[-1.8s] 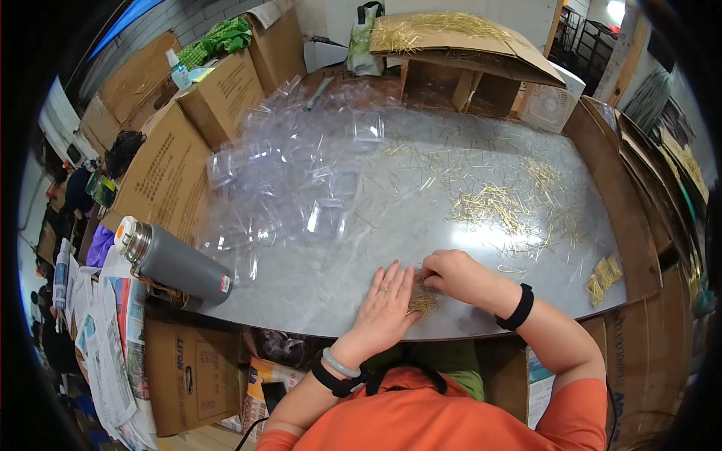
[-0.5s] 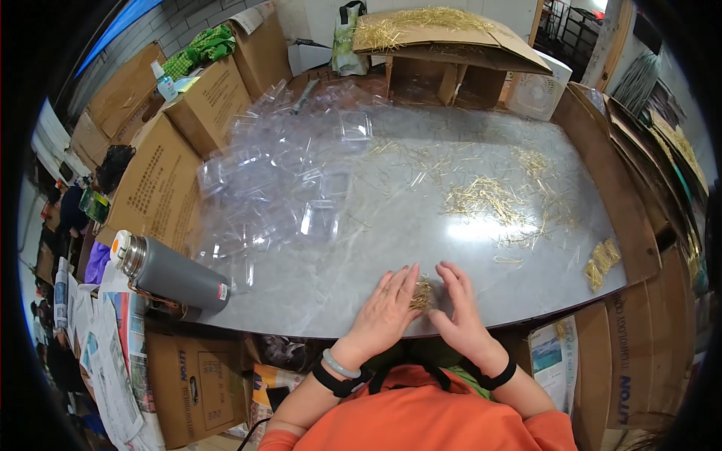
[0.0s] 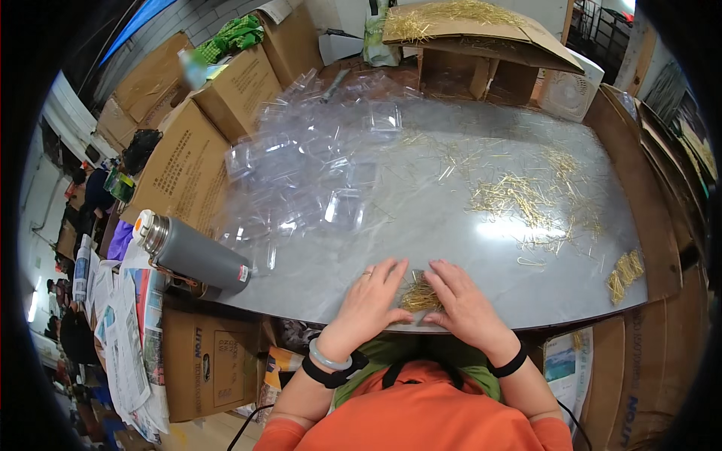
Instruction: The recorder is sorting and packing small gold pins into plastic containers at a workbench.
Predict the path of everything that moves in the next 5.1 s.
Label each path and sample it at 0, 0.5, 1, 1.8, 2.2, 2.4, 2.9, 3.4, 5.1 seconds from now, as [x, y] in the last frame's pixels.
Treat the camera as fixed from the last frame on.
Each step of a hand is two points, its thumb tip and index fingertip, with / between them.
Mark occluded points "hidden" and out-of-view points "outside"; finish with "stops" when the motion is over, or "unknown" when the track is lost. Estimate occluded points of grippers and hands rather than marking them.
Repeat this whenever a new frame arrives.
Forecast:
bundle of gold pins: [420, 297] [418, 296] [432, 300] [451, 303] [450, 297] [452, 296] [445, 299] [438, 297] [422, 300]
left hand: [410, 314]/[406, 263] [412, 317]/[407, 273] [430, 324]/[435, 275] [432, 315]/[433, 286] [433, 316]/[434, 281] [434, 316]/[435, 284] [436, 317]/[431, 289] [437, 315]/[433, 277] [416, 313]/[410, 295]
right hand: [430, 312]/[430, 278] [438, 311]/[432, 291] [448, 304]/[444, 285] [449, 316]/[460, 278] [458, 303]/[454, 270] [460, 310]/[469, 281] [461, 307]/[467, 303] [458, 296]/[457, 291] [434, 315]/[430, 285]

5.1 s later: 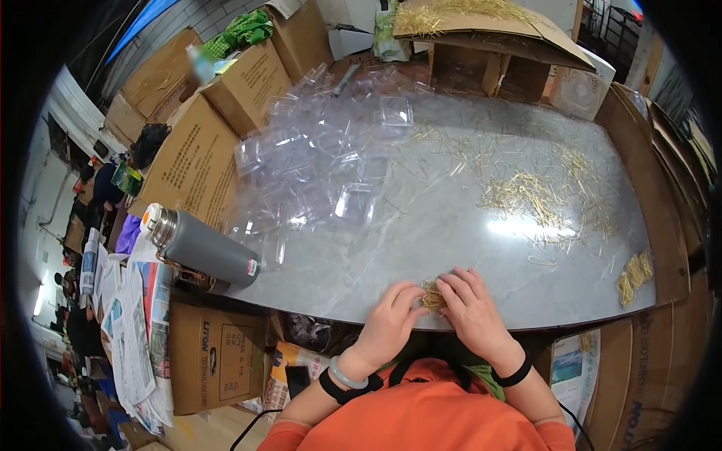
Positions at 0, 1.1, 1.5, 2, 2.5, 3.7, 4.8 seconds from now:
bundle of gold pins: [432, 297] [465, 284] stops
clear plastic tray: [355, 204] [356, 205] [379, 274] [403, 313] [400, 311] [416, 322] [422, 319]
clear plastic tray: hidden [356, 204] [381, 270] [408, 310] [406, 308] [421, 319] [427, 315]
left hand: [425, 309]/[420, 291] [344, 212]/[334, 221] [357, 271]/[357, 265] [383, 304]/[390, 294] [381, 302]/[389, 291] [425, 329]/[416, 293] [421, 322]/[412, 322]
right hand: [443, 312]/[440, 282] [473, 294]/[461, 272] [485, 293]/[478, 269] [438, 300]/[435, 293] [462, 295]/[463, 288] [433, 320]/[426, 316] [428, 324]/[429, 320]

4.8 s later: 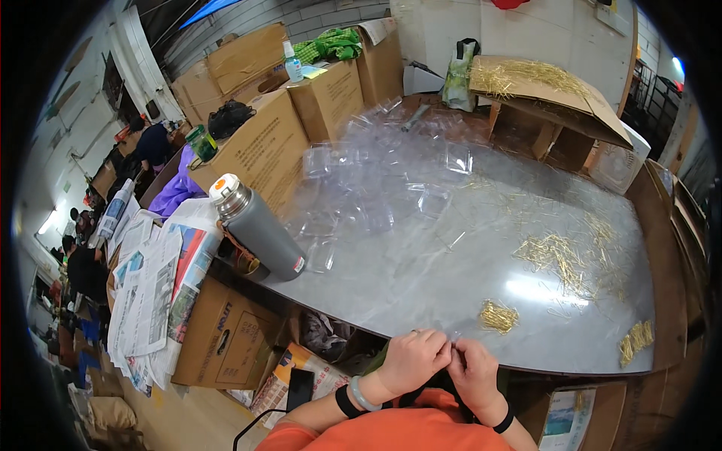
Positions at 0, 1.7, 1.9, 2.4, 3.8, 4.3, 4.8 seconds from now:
bundle of gold pins: [499, 316] [499, 316] [499, 316] [499, 316] [454, 348] [475, 333] [480, 318]
clear plastic tray: [453, 341] [447, 352] [445, 351] [382, 300] [434, 369] [470, 328] [470, 328]
clear plastic tray: [455, 341] hidden hidden [447, 313] [437, 269] stops
left hand: [448, 346]/[440, 345] [446, 356]/[441, 354] [436, 350]/[433, 351] [369, 314]/[374, 319] [432, 371]/[442, 356] [461, 350]/[469, 317] [460, 344]/[464, 313]
right hand: [453, 349]/[456, 345] [453, 363]/[455, 356] [453, 363]/[454, 356] [465, 330]/[473, 304] [459, 357]/[460, 339] [476, 343]/[475, 329] [481, 336]/[480, 322]

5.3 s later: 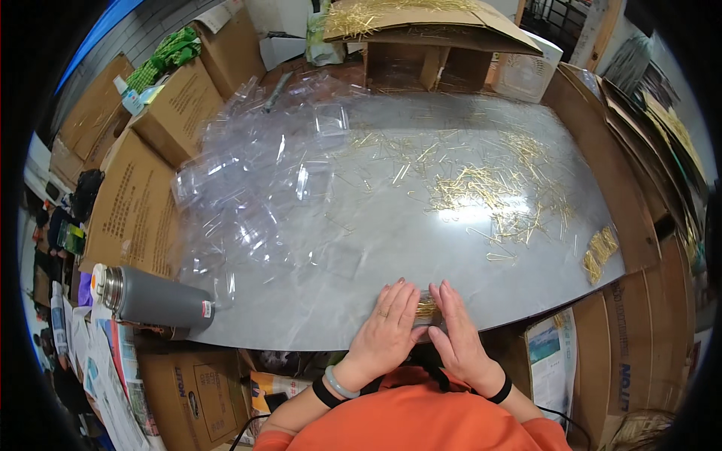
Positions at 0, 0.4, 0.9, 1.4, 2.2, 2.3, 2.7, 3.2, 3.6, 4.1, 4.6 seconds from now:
bundle of gold pins: [425, 307] [432, 308] [438, 309] [418, 318] [404, 323] [402, 326] [410, 325] [410, 329] [420, 325] [421, 318] [421, 316]
clear plastic tray: [425, 308] [435, 309] [443, 311] [422, 319] [404, 326] [402, 330] [408, 329] [410, 330] [420, 327] [422, 320] [422, 318]
left hand: [419, 328]/[418, 290] [418, 328]/[417, 293] [420, 328]/[414, 289] [421, 335]/[398, 284] [416, 334]/[390, 283] [416, 333]/[386, 281] [415, 333]/[384, 282] [419, 335]/[405, 292] [414, 333]/[409, 298] [417, 325]/[409, 292] [407, 317]/[392, 285]
right hand: [435, 326]/[444, 284] [450, 305]/[448, 286] [439, 306]/[441, 291] [432, 308]/[433, 299] [412, 334]/[416, 299] [406, 333]/[409, 303] [400, 317]/[411, 297] [434, 327]/[442, 293] [416, 337]/[428, 293] [484, 271]/[494, 241] [447, 287]/[466, 250]

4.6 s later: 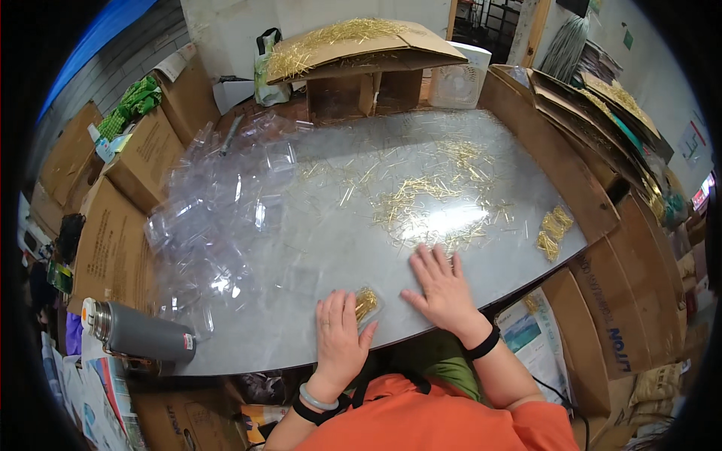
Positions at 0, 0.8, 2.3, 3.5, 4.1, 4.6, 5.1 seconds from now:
bundle of gold pins: [364, 304] [330, 269] stops
clear plastic tray: [364, 306] [331, 271] stops
small bunch of gold pins: [434, 246] [383, 278] [384, 305] [385, 312] [368, 313] stops
left hand: [372, 325]/[351, 296] [371, 343]/[367, 329] [388, 333]/[368, 292] [381, 320]/[376, 293] [358, 340]/[349, 304] [370, 328]/[364, 298] [356, 331]/[355, 301]
right hand: [405, 292]/[417, 255] [383, 311]/[380, 280] [414, 315]/[405, 301] [392, 334]/[390, 298] [389, 326]/[385, 299] [378, 335]/[368, 296] [395, 321]/[386, 300]

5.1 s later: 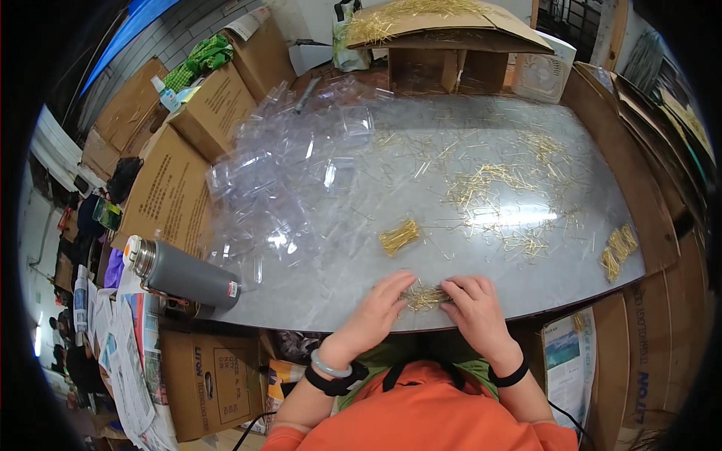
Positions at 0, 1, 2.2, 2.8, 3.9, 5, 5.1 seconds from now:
left hand: [406, 309]/[413, 278] [406, 318]/[413, 282] [421, 318]/[411, 271] [408, 306]/[423, 281] [408, 313]/[408, 273] [421, 309]/[419, 282] [422, 307]/[419, 281]
right hand: [447, 307]/[444, 283] [433, 313]/[433, 292] [440, 307]/[435, 284] [430, 320]/[441, 274] [437, 306]/[432, 283] [441, 309]/[433, 286] [444, 309]/[434, 287]

